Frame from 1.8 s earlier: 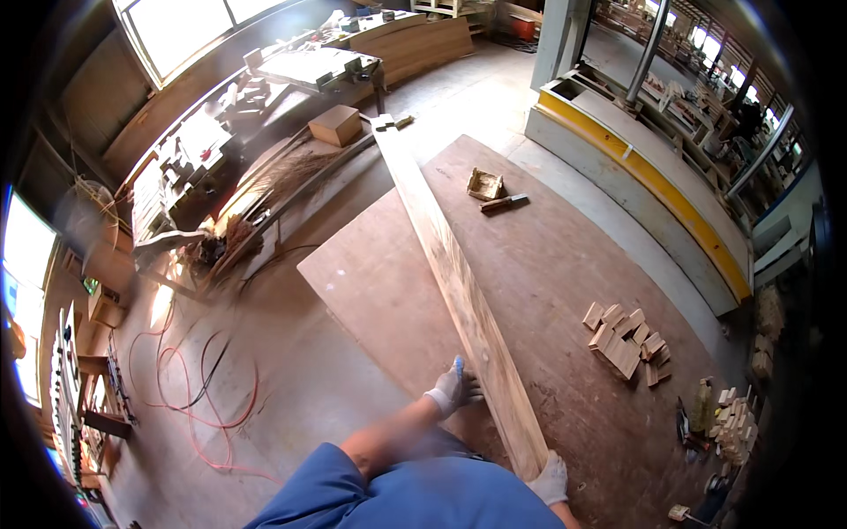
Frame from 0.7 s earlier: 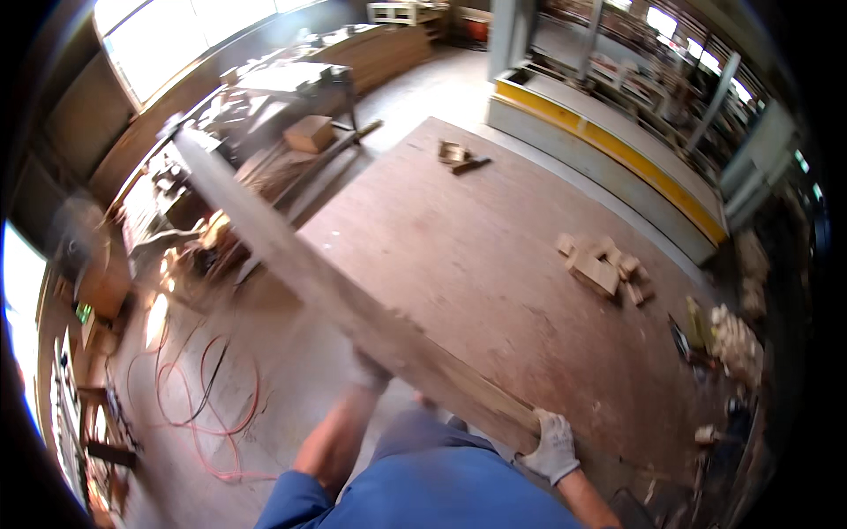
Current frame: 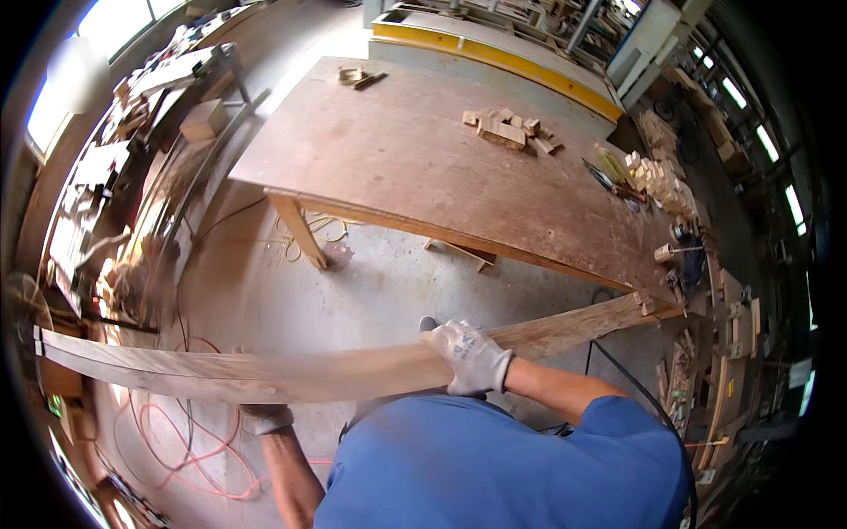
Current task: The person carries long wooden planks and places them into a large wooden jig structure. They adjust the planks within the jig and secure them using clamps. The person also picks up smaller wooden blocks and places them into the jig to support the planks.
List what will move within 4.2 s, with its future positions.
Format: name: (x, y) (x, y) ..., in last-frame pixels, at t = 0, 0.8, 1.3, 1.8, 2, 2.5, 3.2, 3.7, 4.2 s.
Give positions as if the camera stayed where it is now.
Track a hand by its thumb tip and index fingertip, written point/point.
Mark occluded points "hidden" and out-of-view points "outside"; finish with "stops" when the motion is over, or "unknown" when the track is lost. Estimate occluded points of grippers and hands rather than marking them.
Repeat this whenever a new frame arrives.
long wooden plank with tenon ends: (377, 361) (208, 470) outside outside outside outside hidden hidden hidden
long wooden plank with tenon ends: (377, 384) (221, 484) outside outside outside outside hidden hidden hidden
left hand: (231, 375)/(239, 353) (216, 478)/(205, 454) (234, 518)/(221, 499) outside outside outside unknown
right hand: (448, 383)/(426, 337) (275, 422)/(238, 396) (221, 459)/(197, 450) (192, 502)/(178, 496) (183, 514)/(173, 507) outside unknown

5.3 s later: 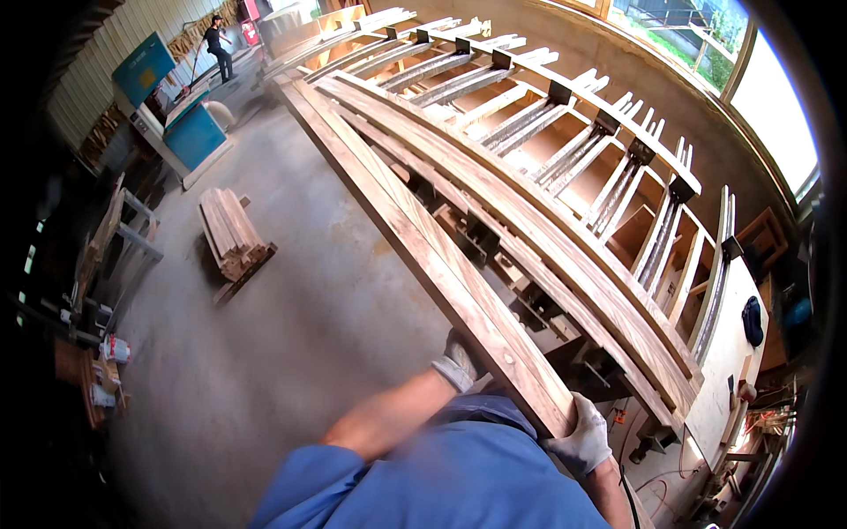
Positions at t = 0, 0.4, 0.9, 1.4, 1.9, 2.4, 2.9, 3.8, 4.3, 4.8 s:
long wooden plank with tenon ends: (466, 280) (465, 207) (502, 203) (491, 153) (517, 139) (525, 134) (536, 133) (558, 152) (571, 167) (575, 165)
long wooden plank with tenon ends: (447, 296) (447, 202) (489, 206) (478, 161) (504, 153) (514, 146) (525, 147) (548, 166) (564, 184) (551, 189)
left hand: (471, 312)/(501, 306) (464, 239)/(484, 232) (454, 203)/(453, 199) (445, 157)/(448, 149) (459, 145)/(462, 139) (466, 139)/(464, 135) (459, 122)/(467, 130) (454, 135)/(476, 123) (455, 134)/(474, 124) (442, 135)/(453, 132)
right hand: (545, 440)/(574, 396) (531, 354)/(559, 317) (502, 258)/(532, 234) (487, 188)/(512, 171) (512, 168)/(530, 152) (526, 170)/(540, 151) (536, 171)/(546, 156) (545, 150)/(559, 162) (550, 186)/(559, 181) (542, 199)/(544, 196)

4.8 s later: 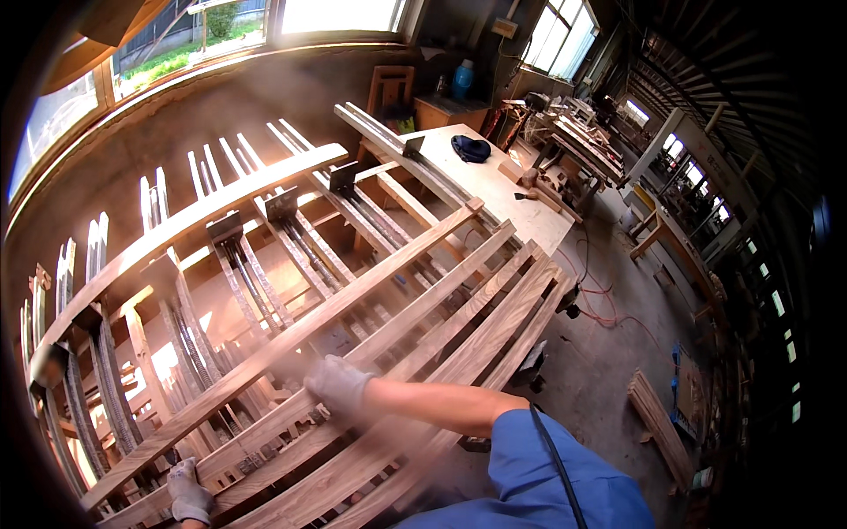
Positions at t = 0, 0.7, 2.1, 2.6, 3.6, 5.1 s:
long wooden plank with tenon ends: (291, 337) (291, 337) (214, 393) (218, 390) (184, 395) (166, 435)
long wooden plank with tenon ends: (324, 384) (340, 396) (224, 488) (224, 488) (224, 488) (162, 517)
left hand: (200, 482)/(195, 466) (219, 486)/(214, 467) (225, 408)/(199, 391) (208, 408)/(194, 385) outside unknown
right hand: (324, 393)/(318, 387) (346, 405)/(338, 391) (320, 334)/(303, 307) (325, 322)/(308, 308) (282, 350)/(272, 324) (150, 511)/(154, 488)

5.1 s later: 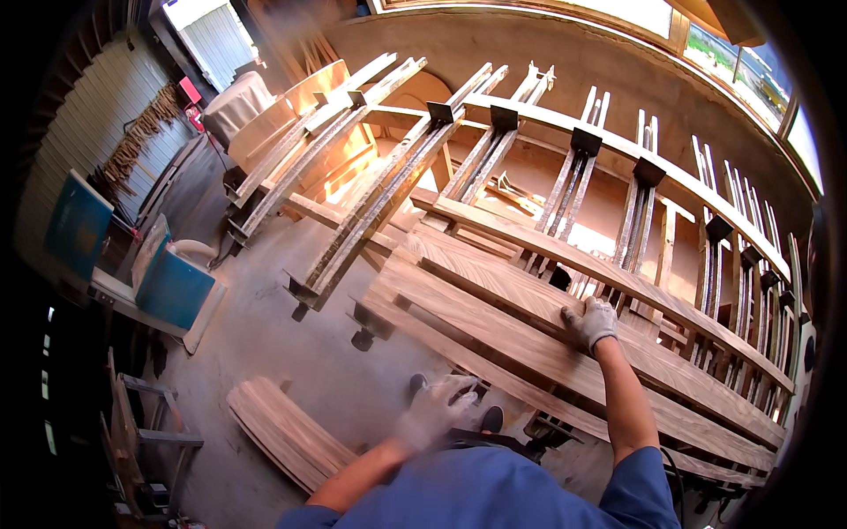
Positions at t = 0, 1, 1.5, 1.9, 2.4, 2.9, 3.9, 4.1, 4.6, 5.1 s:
long wooden plank with tenon ends: (629, 337) (607, 327) (591, 291) (593, 298) (592, 305) stops
small wooden block: (435, 222) (435, 222) (435, 222) (435, 222) (435, 222) (435, 222) (440, 222) (439, 221) (427, 216) (421, 233)
left hand: (469, 401)/(474, 388) (413, 268)/(410, 248) (417, 248)/(409, 238) (416, 248)/(413, 239) (416, 251)/(414, 244) (432, 227)/(428, 226) (441, 222)/(442, 219) (438, 220)/(441, 215) (415, 221)/(424, 212) (416, 235)/(422, 230)
right hand: (566, 308)/(590, 305) (532, 307)/(565, 313) (536, 306)/(568, 297) (536, 309)/(565, 296) (534, 284)/(549, 284) (470, 249)/(476, 249) (449, 234)/(451, 229) (450, 227)/(451, 227) (440, 236)/(444, 228) (432, 251)/(435, 237)

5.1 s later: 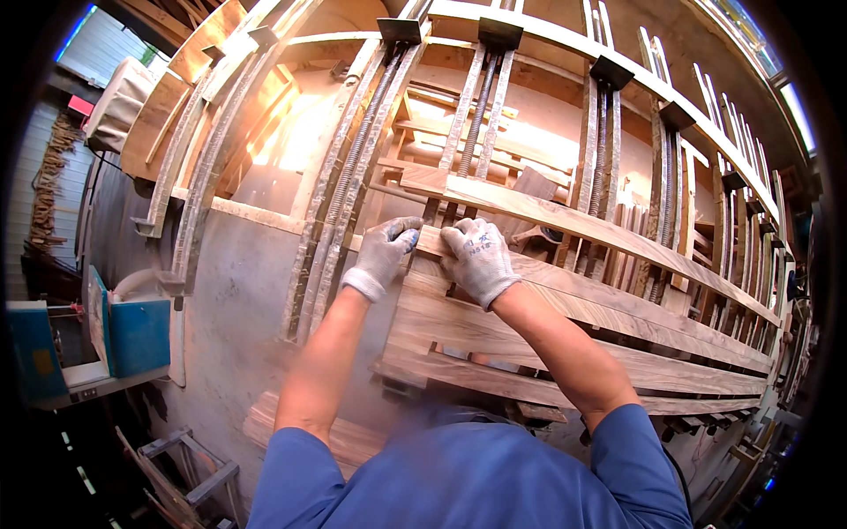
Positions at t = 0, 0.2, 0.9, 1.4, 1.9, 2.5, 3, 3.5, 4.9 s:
long wooden plank with tenon ends: (635, 307) (635, 307) (643, 306) (642, 306) (648, 308) (650, 304) (648, 304) (649, 305) (601, 292)
small wooden block: (429, 241) (436, 240) (450, 245) (448, 245) (447, 242) (453, 222) stops
left hand: (415, 234)/(417, 220) (424, 237)/(420, 215) (443, 255)/(449, 229) (438, 257)/(448, 229) (441, 257)/(450, 225) (432, 254)/(443, 211) (434, 251)/(434, 211) (435, 225)/(434, 217) (451, 254)/(424, 231)
right hand: (446, 257)/(447, 237) (450, 260)/(452, 229) (518, 277)/(533, 256) (516, 277)/(532, 258) (515, 254)/(531, 265) (515, 240)/(526, 249) (514, 240)/(522, 246) (495, 250)/(511, 259) (469, 235)/(468, 225)

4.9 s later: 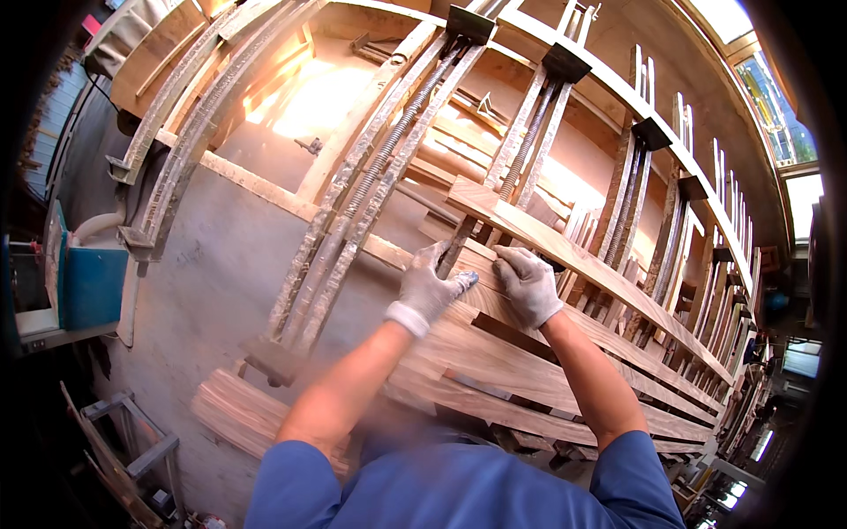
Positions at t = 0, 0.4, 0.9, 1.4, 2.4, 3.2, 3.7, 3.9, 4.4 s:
long wooden plank with tenon ends: (602, 339) (590, 329) (600, 332) (618, 349) (640, 356) (637, 354) (631, 351) stops
left hand: (474, 278)/(447, 245) (478, 279)/(450, 247) (474, 278)/(448, 246) (472, 275)/(445, 243) (465, 265)/(477, 236) (466, 259)/(486, 241) (462, 264)/(486, 242) (467, 264)/(492, 243) (465, 261)/(484, 246)
right hand: (500, 263)/(498, 252) (503, 264)/(501, 254) (490, 255)/(491, 255) (486, 253)/(490, 252) (510, 306)/(537, 287) (508, 302)/(537, 287) (504, 298)/(529, 286) stops

